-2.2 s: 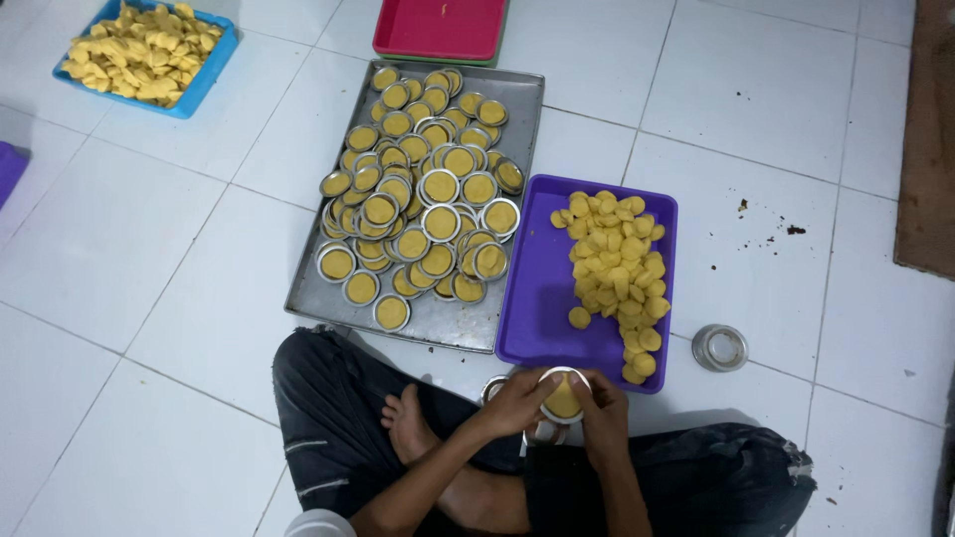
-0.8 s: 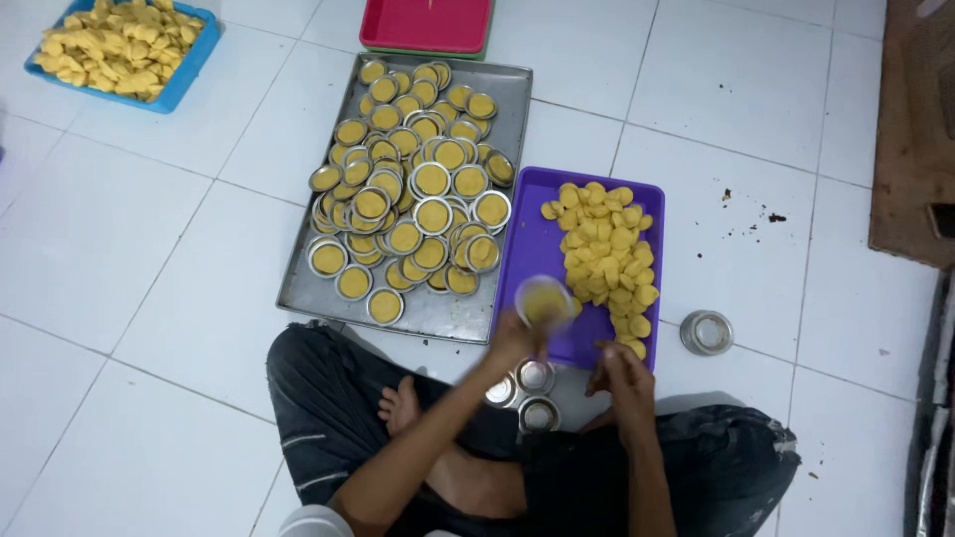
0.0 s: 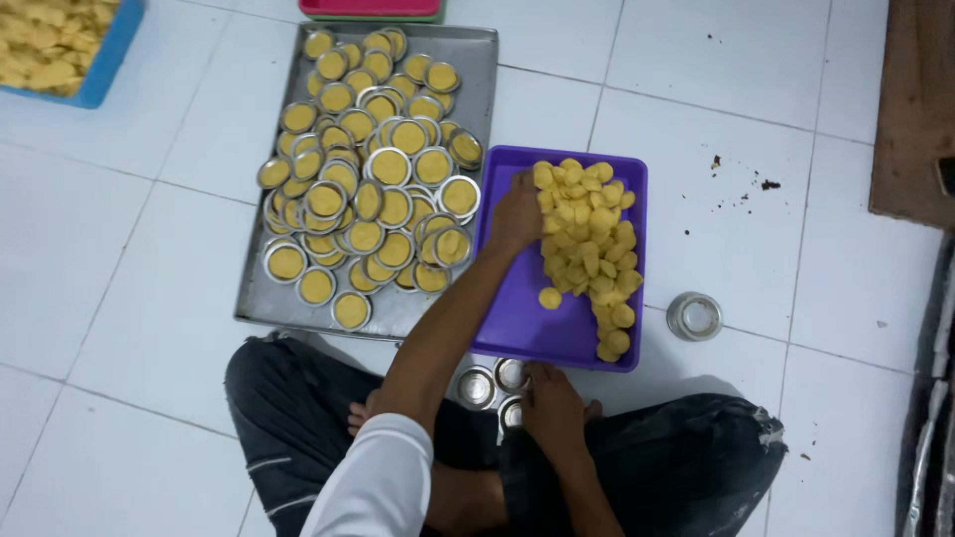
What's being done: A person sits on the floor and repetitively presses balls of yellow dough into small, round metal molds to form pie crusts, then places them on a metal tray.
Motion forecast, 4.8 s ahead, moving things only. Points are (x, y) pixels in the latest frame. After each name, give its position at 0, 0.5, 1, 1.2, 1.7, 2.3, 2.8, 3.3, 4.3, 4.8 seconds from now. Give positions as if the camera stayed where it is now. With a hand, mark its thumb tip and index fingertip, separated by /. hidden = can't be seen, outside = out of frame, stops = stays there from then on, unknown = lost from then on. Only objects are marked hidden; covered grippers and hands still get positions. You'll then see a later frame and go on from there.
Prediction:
round metal pie mold: (512, 373) (513, 371) (528, 374) (549, 372) (562, 372) (546, 394) (396, 257) stops
round metal pie mold: hidden hidden hidden hidden hidden hidden (518, 378) (515, 376) (561, 372) (557, 381)
yellow dough ball: hidden (534, 253) (544, 333) (549, 376) (559, 369) (546, 393) (396, 257) stops
yellow dough ball: (549, 298) (549, 298) (549, 298) (549, 298) (549, 298) (549, 298) (549, 298) (551, 301) (561, 373) (555, 379)
left hand: (554, 205)/(540, 171) (539, 255)/(526, 228) (518, 319)/(501, 335) (559, 359)/(557, 348) (566, 368)/(564, 354) (534, 369)/(536, 398) (549, 292)/(528, 254) (547, 307)/(548, 289) (571, 368)/(551, 338) (555, 364)/(563, 365)
right hand: (532, 398)/(525, 376) (528, 402)/(519, 377) (543, 365)/(538, 351) (570, 358)/(561, 348) (566, 356)/(562, 347) (541, 364)/(547, 372) (540, 397)/(527, 381) (522, 408)/(526, 373) (584, 360)/(567, 356) (554, 375)/(555, 358)

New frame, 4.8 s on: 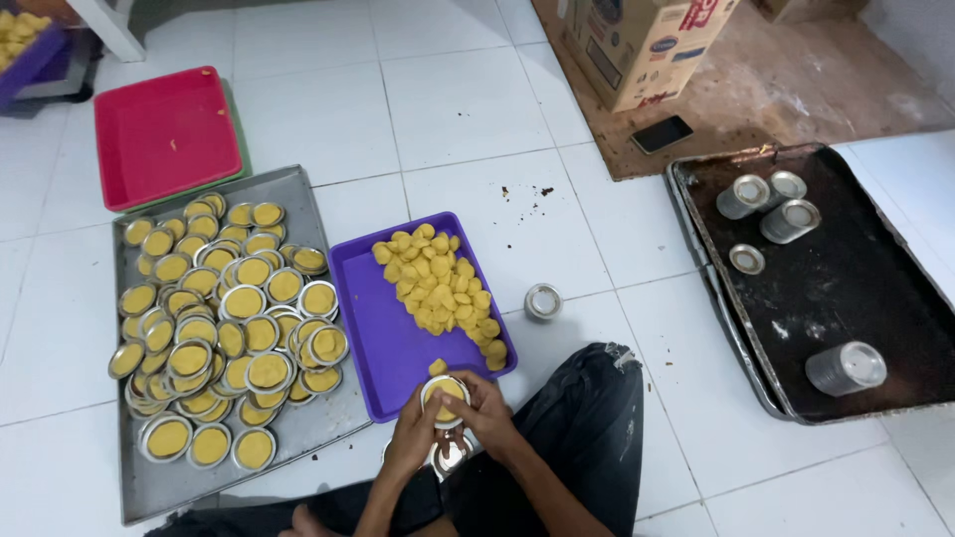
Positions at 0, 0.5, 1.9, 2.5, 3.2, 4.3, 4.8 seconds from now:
round metal pie mold: (445, 400) (434, 422) (260, 381) stops
round metal pie mold: hidden hidden (443, 435) (450, 400) (442, 410) hidden hidden
yellow dough ball: (445, 400) (437, 419) (281, 389) (281, 389) (281, 389) hidden hidden
yellow dough ball: (437, 367) (437, 367) (421, 372) (453, 400) (442, 409) hidden hidden
left hand: (440, 388)/(452, 388) (424, 405)/(440, 422) (431, 374)/(421, 365) (457, 390)/(455, 385) (430, 399)/(444, 397) (385, 398)/(396, 394) (399, 407)/(401, 403)
right hand: (442, 396)/(440, 384) (435, 402)/(435, 397) (439, 433)/(440, 426) (464, 376)/(448, 385) (450, 385)/(443, 395) (489, 426)/(486, 382) unknown

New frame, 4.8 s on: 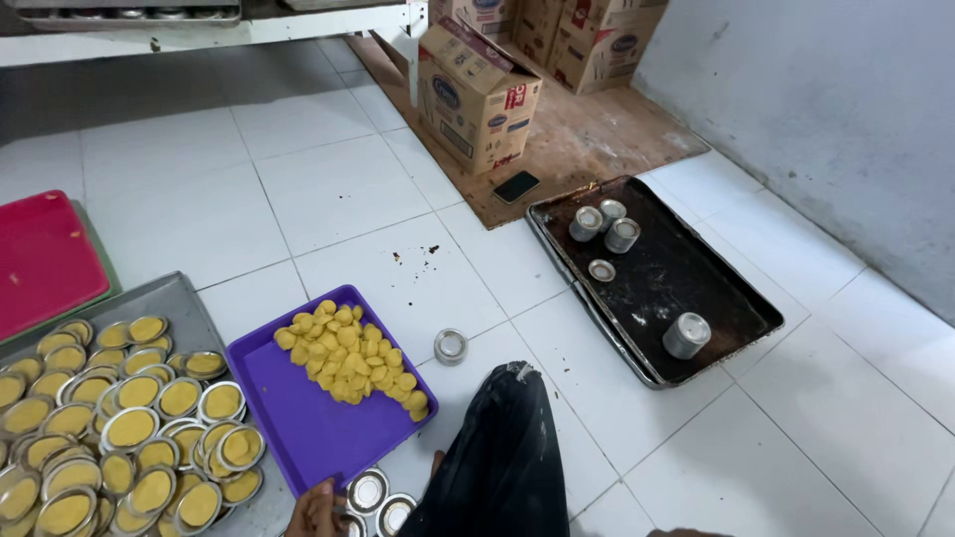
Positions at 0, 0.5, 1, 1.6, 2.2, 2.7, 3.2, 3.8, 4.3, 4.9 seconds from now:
round metal pie mold: hidden hidden (380, 512) (380, 512) (380, 512) (380, 512) (368, 486) (364, 486) (359, 497) (106, 532)
yellow dough ball: hidden hidden hidden hidden hidden (277, 340) (306, 472) (366, 487) (361, 497) (106, 532)
left hand: (330, 486)/(331, 482) (333, 485)/(330, 481) (337, 474)/(331, 469) (320, 433)/(321, 431) (286, 343)/(288, 352) (286, 337)/(278, 347) (311, 462)/(307, 459) (373, 469)/(366, 475) (349, 489)/(368, 485) (290, 477)/(320, 474)

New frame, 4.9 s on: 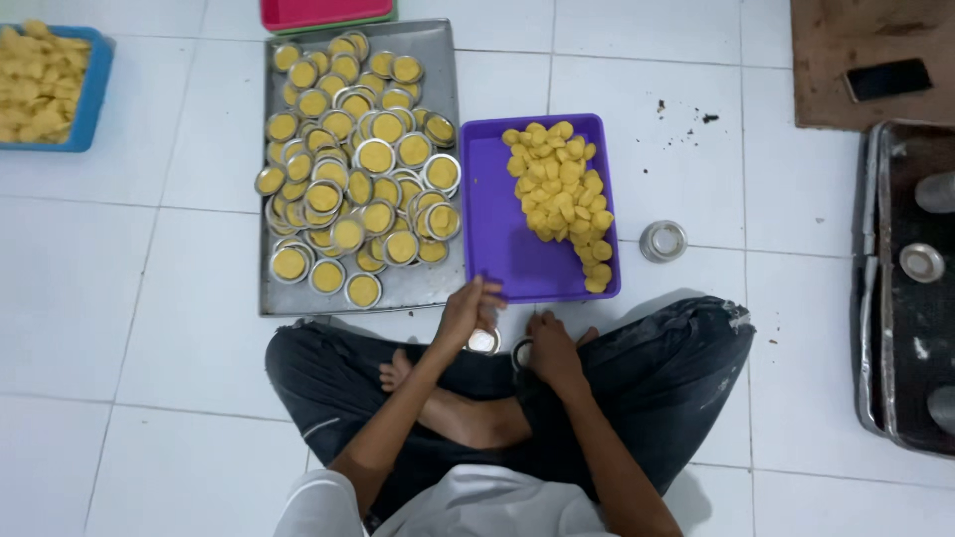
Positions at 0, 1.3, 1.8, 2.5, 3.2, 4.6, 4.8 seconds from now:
round metal pie mold: (525, 355) (542, 314) (539, 323) (414, 263) (328, 248) stops
yellow dough ball: hidden (539, 313) (540, 324) (416, 262) (329, 249) stops
left hand: (476, 276)/(496, 286) (538, 297)/(541, 296) (551, 319)/(550, 320) (422, 282)/(450, 292) (541, 181)/(533, 163) (526, 316)/(540, 313) (520, 312)/(531, 309)
right hand: (534, 345)/(532, 336) (569, 303)/(553, 302) (554, 315)/(548, 309) (500, 334)/(510, 324) (535, 323)/(542, 319) (535, 322)/(535, 310) (529, 307)/(527, 309)

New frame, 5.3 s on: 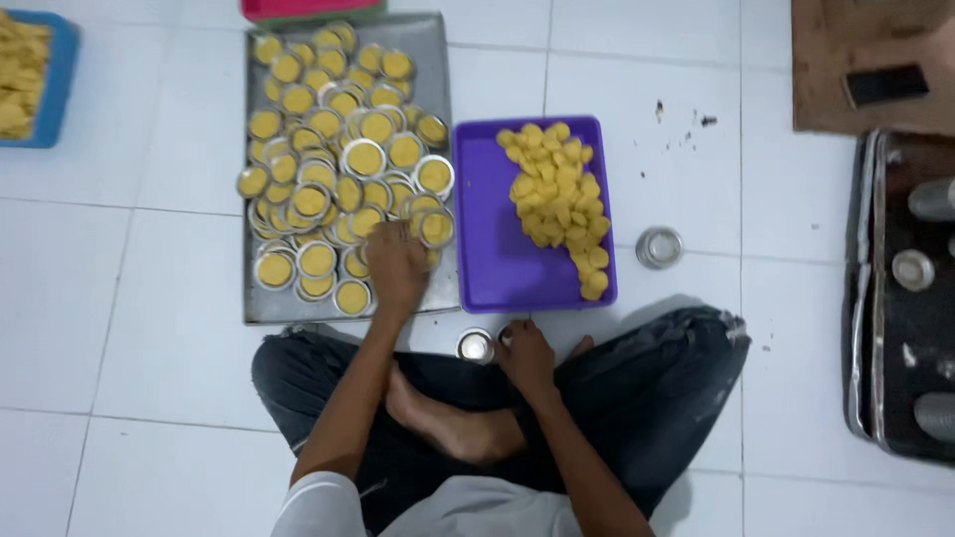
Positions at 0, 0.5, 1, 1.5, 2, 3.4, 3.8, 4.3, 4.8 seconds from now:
round metal pie mold: hidden (509, 343) (509, 341) (523, 338) (520, 346) (337, 285) stops
round metal pie mold: hidden hidden hidden hidden hidden (504, 339) (507, 331) (531, 321) (531, 329)
yellow dough ball: hidden hidden (508, 237) (516, 343) (522, 350) (342, 286) stops
left hand: (419, 245)/(413, 238) (551, 182)/(548, 179) (522, 235)/(507, 225) (519, 335)/(513, 331) (524, 344)/(526, 346) (524, 201)/(515, 188) (525, 203)/(516, 190) (543, 320)/(529, 311) (532, 321)/(536, 315)
right hand: (494, 343)/(508, 338) (525, 339)/(531, 334) (528, 334)/(527, 329) (543, 325)/(537, 320) (529, 337)/(523, 325) (516, 338)/(521, 329) (521, 329)/(521, 319) (559, 311)/(542, 309) (541, 321)/(537, 308)

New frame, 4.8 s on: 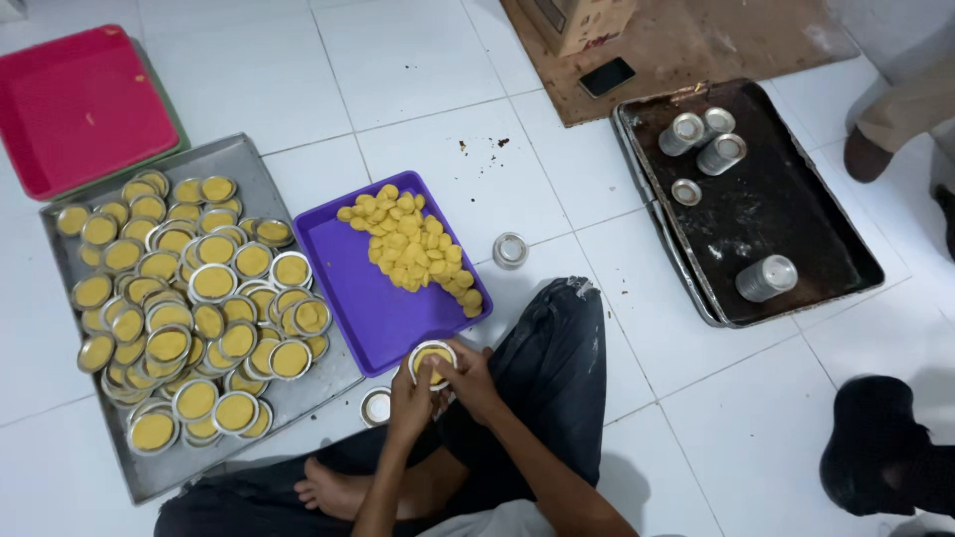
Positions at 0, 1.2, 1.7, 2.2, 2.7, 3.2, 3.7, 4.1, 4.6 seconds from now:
round metal pie mold: (433, 364) (193, 383) stops
round metal pie mold: hidden (403, 378) (403, 378) (408, 387) (423, 369) (425, 404) (425, 449) (267, 369) (227, 340)
yellow dough ball: hidden hidden hidden (372, 269) (428, 368) (428, 394) (429, 438) (270, 367) (227, 340)
left hand: (427, 356)/(431, 350) (329, 355)/(347, 353) (392, 268)/(383, 275) (365, 265)/(371, 267) (429, 365)/(424, 356) (424, 396)/(439, 390) (415, 424)/(435, 439) (246, 373)/(280, 378) (353, 284)/(371, 301)
right hand: (437, 353)/(430, 344) (408, 396)/(415, 377) (431, 375)/(434, 360) (431, 374)/(429, 368) (449, 343)/(441, 349) (439, 375)/(431, 373) (420, 413)/(426, 425) (408, 398)/(415, 390) (429, 378)/(433, 369)

